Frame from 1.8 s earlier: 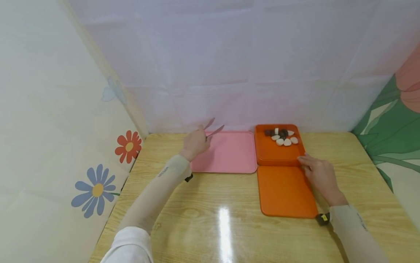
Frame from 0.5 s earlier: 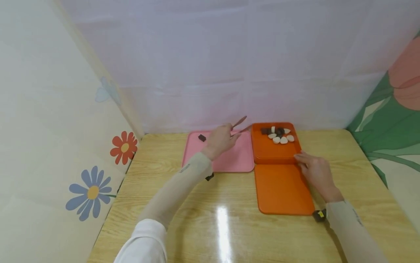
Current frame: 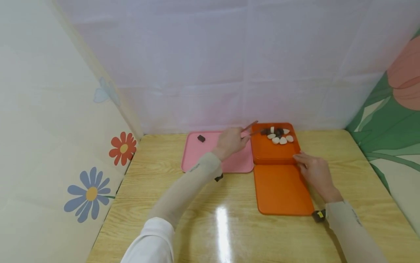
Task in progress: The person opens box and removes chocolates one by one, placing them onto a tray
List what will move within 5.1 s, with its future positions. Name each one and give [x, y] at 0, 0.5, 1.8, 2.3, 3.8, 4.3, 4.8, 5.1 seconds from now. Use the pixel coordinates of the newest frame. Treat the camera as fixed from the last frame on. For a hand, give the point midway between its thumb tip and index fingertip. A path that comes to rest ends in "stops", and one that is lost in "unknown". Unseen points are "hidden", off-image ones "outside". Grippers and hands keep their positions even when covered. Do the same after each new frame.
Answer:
pink tongs: [249, 131] [257, 134] [268, 141] [271, 144] [265, 139] [250, 134] [225, 138] [215, 141]
white heart-shaped chocolate: [276, 140] [276, 140] [276, 140] [276, 140] [272, 135] [259, 129] [234, 132] [223, 135]
left hand: [242, 134] [249, 134] [258, 145] [259, 150] [253, 147] [242, 136] [218, 142] [207, 146]

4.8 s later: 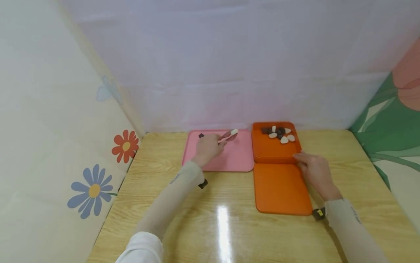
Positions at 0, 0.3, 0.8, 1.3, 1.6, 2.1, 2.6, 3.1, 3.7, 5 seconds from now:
pink tongs: [225, 137] [216, 140] [211, 140] [210, 139] [213, 136] [230, 133] [243, 133] [259, 135] [272, 141] [279, 145]
white heart-shaped chocolate: [234, 131] [223, 134] [218, 135] stops
left hand: [219, 141] [208, 145] [203, 144] [201, 141] [207, 137] [225, 131] [236, 136] [249, 134] [261, 146] [269, 149]

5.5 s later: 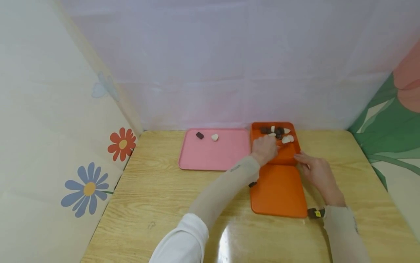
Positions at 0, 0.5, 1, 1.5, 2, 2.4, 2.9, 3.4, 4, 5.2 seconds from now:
pink tongs: [278, 142] [275, 141] [269, 140] [260, 139] [243, 138] [233, 139] [224, 142] [221, 140] [225, 135] [250, 132]
white heart-shaped chocolate: [285, 140] [284, 137] [277, 136] [269, 135] [252, 134] [242, 135] [232, 136] stops
left hand: [268, 148] [266, 147] [260, 146] [251, 144] [238, 139] [226, 143] [217, 145] [214, 143] [217, 138] [244, 132]

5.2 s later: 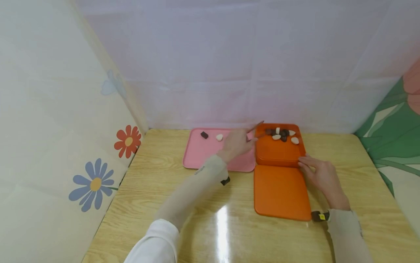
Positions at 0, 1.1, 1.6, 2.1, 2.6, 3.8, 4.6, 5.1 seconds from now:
pink tongs: [255, 133] [269, 137] [270, 138] [271, 139] [270, 139] [268, 138] [260, 137] [254, 136]
white oval chocolate: [276, 137] [276, 137] [276, 137] [276, 137] [276, 136] [279, 134] [270, 132] [265, 130]
left hand: [249, 133] [260, 141] [260, 145] [259, 143] [259, 143] [259, 144] [250, 143] [246, 141]

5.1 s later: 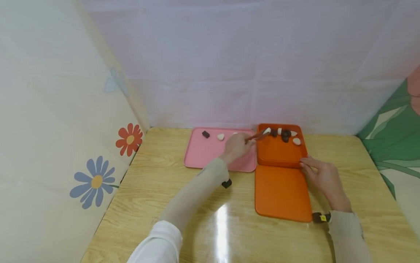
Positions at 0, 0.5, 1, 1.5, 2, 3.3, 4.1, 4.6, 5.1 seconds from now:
pink tongs: [256, 137] [247, 138] [240, 141] [233, 146] [230, 148] [226, 145] [232, 136] [243, 132] [251, 128]
white oval chocolate: [267, 131] [258, 132] [251, 135] [244, 140] [240, 143] stops
left hand: [247, 141] [238, 143] [231, 145] [223, 152] [217, 156] [215, 151] [227, 136] [237, 133] [241, 135]

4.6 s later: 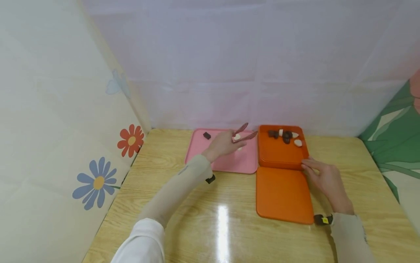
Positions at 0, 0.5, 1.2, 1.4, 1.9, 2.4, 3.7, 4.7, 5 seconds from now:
pink tongs: [244, 134] [252, 130] [263, 129] [265, 129] [268, 137] [271, 137] [272, 137] [268, 137] [267, 137]
left hand: [238, 135] [242, 136] [255, 134] [256, 134] [260, 138] [261, 138] [260, 140] [257, 144] [256, 143]

